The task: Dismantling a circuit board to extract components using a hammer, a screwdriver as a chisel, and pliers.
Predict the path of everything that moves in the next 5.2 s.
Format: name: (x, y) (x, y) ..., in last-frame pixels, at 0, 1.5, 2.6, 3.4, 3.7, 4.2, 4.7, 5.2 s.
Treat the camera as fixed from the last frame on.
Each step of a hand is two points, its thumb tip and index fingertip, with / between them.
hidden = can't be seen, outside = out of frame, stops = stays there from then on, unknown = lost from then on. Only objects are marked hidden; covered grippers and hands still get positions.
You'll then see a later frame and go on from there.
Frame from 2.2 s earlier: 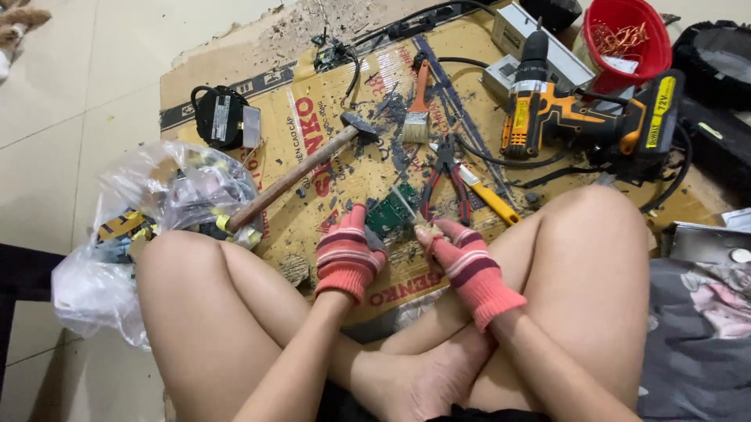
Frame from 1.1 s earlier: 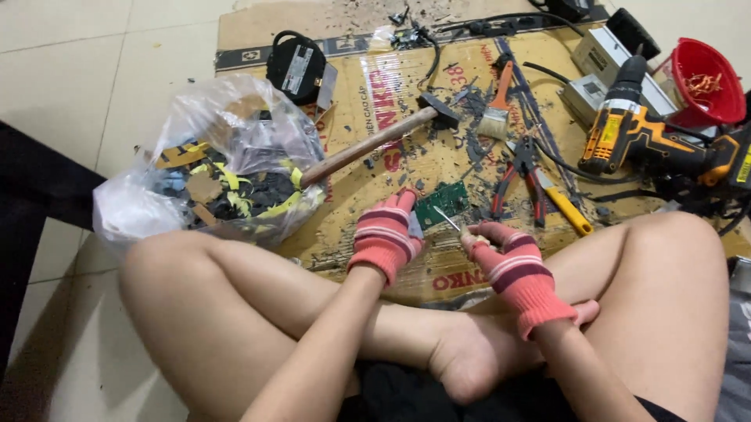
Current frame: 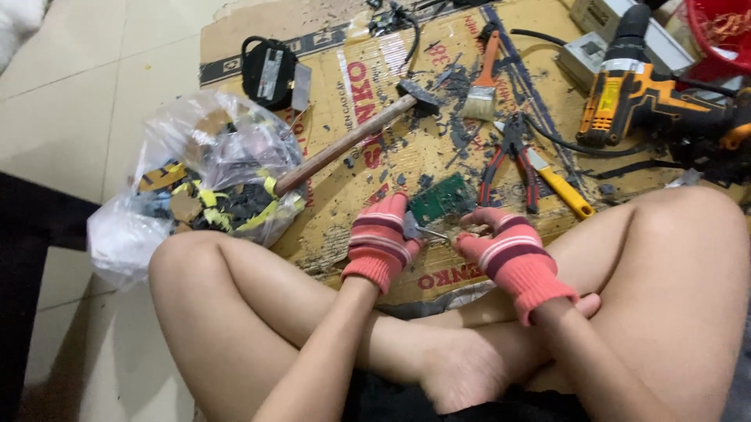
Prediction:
green circuit board with metal heat sink: (427, 206) (432, 209) (424, 202) (434, 221) (434, 221) (434, 217) (434, 216) (432, 222)
small screwdriver: (453, 239) (474, 234) (466, 237) stops
left hand: (415, 239)/(402, 197) (419, 237)/(409, 199) (421, 240)/(400, 202) (418, 250)/(411, 208) stops
right hand: (457, 243)/(459, 228) (474, 245)/(483, 231) (477, 241)/(474, 241) (472, 239)/(468, 242) (478, 236)/(473, 239) (479, 235)/(479, 241) (476, 235)/(477, 240) (468, 237)/(466, 237)

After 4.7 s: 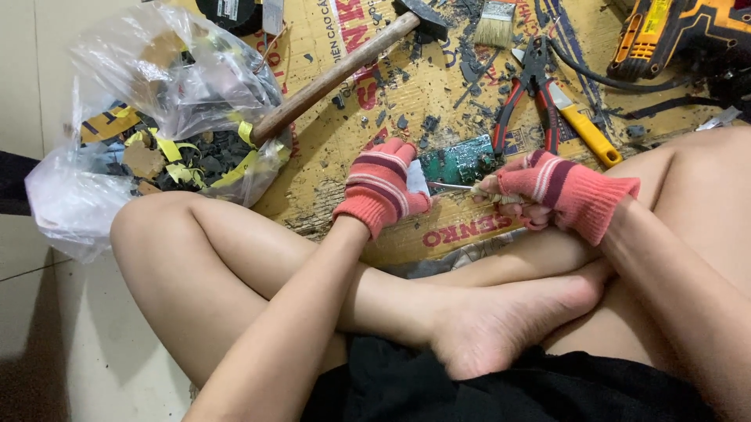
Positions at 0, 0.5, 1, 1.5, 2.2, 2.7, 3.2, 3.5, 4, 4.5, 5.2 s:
green circuit board with metal heat sink: (439, 165) (436, 173) (440, 167) (439, 162) (442, 151) (441, 138) (450, 154) (451, 155) (434, 143) (434, 154) (437, 159)
small screwdriver: (474, 189) (469, 191) (465, 193) (458, 196) (457, 190) (455, 174) (479, 173) (468, 182) (479, 175) (469, 179) (461, 193)
left hand: (424, 202)/(413, 159) (421, 205)/(409, 160) (425, 204)/(410, 163) (426, 194)/(410, 160) (429, 186)/(412, 151) (436, 172)/(411, 136) (433, 182)/(423, 146) (431, 188)/(418, 144) (427, 177)/(412, 131) (426, 191)/(413, 138) (411, 198)/(416, 142)
right hand: (487, 186)/(487, 190) (479, 189)/(475, 188) (478, 201)/(472, 192) (472, 202)/(471, 197) (459, 199)/(466, 190) (458, 181)/(470, 174) (487, 186)/(495, 170) (479, 196)/(485, 174) (487, 194)/(494, 170) (478, 195)/(482, 176) (473, 201)/(473, 191)

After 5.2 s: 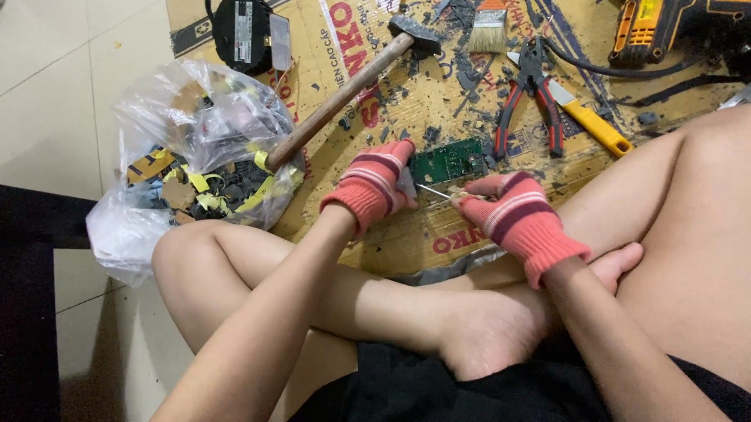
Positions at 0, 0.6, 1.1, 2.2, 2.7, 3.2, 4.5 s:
green circuit board with metal heat sink: (432, 165) (430, 176) (425, 161) (439, 148) (434, 149) (433, 158) (438, 160)
small screwdriver: (453, 198) (451, 200) (440, 193) (456, 177) (462, 166) (446, 185) (431, 196)
left hand: (409, 207)/(409, 151) (414, 216)/(410, 163) (412, 198)/(404, 146) (419, 182)/(410, 140) (410, 174)/(408, 143) (400, 176)/(405, 147) (409, 178)/(413, 146)
right hand: (464, 206)/(466, 195) (462, 206)/(463, 193) (447, 203)/(453, 187) (469, 184)/(476, 168) (471, 171)/(478, 160) (454, 188)/(460, 177) (431, 194)/(453, 194)

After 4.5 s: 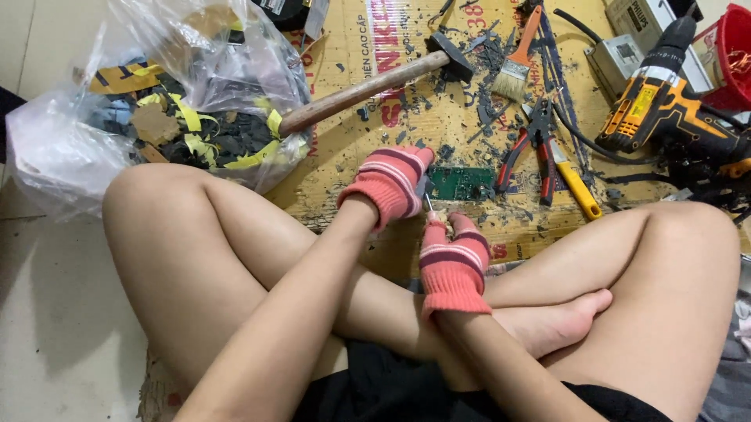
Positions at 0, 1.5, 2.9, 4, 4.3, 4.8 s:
green circuit board with metal heat sink: (444, 183) (437, 177) (426, 174) (416, 160) (383, 150) (391, 144)
small screwdriver: (432, 213) (454, 204) (418, 204) (440, 169) (456, 164) (467, 156)
left hand: (413, 191)/(422, 163) (410, 202)/(417, 155) (404, 199)/(408, 155) (413, 187)/(396, 150) (403, 189)/(368, 152) (423, 161)/(369, 150)
right hand: (437, 212)/(449, 217) (480, 213)/(466, 196) (437, 213)/(436, 196) (466, 185)/(462, 168) (479, 177)/(478, 164) (495, 168)/(494, 153)

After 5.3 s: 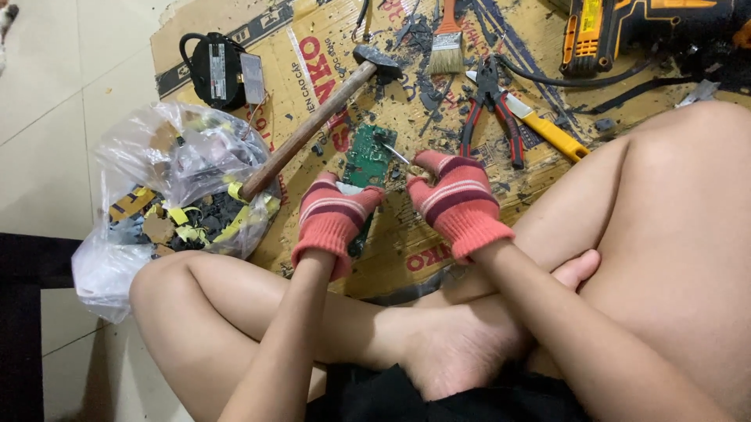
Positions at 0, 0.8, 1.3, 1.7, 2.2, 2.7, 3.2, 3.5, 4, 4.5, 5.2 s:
green circuit board with metal heat sink: (365, 176) (362, 199) (367, 204) (351, 163) (285, 167) (272, 203) (289, 185) (277, 167) (280, 169) (285, 175) (285, 169)
small screwdriver: (412, 166) (430, 119) stops
left hand: (379, 196)/(340, 180) (378, 218)/(346, 196) (365, 211)/(339, 165) (270, 173)/(259, 172) (316, 185)/(302, 141) (258, 183)/(266, 173) (280, 160)/(286, 155) (267, 163)/(264, 151) (304, 160)/(255, 153) (310, 175)/(274, 154) (299, 177)/(279, 158)
right hand: (415, 179)/(411, 166) (440, 175)/(452, 127) (370, 232)/(357, 173) (369, 201)/(379, 155) (314, 199)/(315, 180) (311, 201)/(328, 185) (400, 126)/(403, 121) (450, 128)/(446, 132) (427, 162)/(429, 152) (338, 144)/(343, 140) (315, 119)/(328, 137)

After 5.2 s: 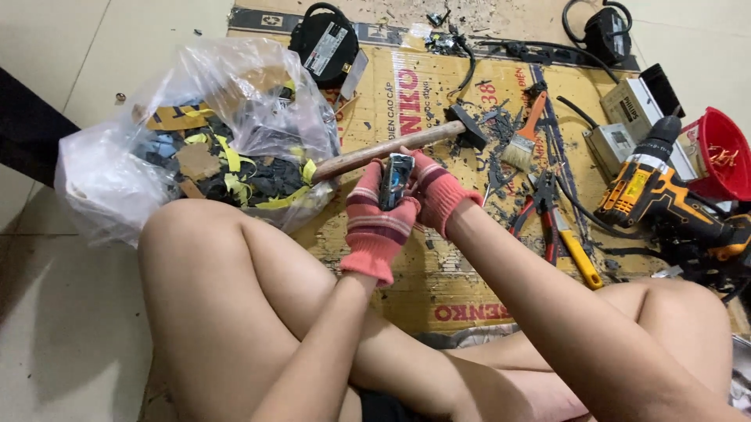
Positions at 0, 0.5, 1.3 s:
green circuit board with metal heat sink: (397, 182) (369, 173) (397, 169)
hammer with wooden handle: (392, 148) (401, 149) (546, 142)
left hand: (407, 197)/(396, 169) (399, 179)/(359, 153) (414, 176)/(396, 145)
right hand: (402, 149)/(399, 169) (395, 124)/(397, 151) (524, 137)/(527, 132)

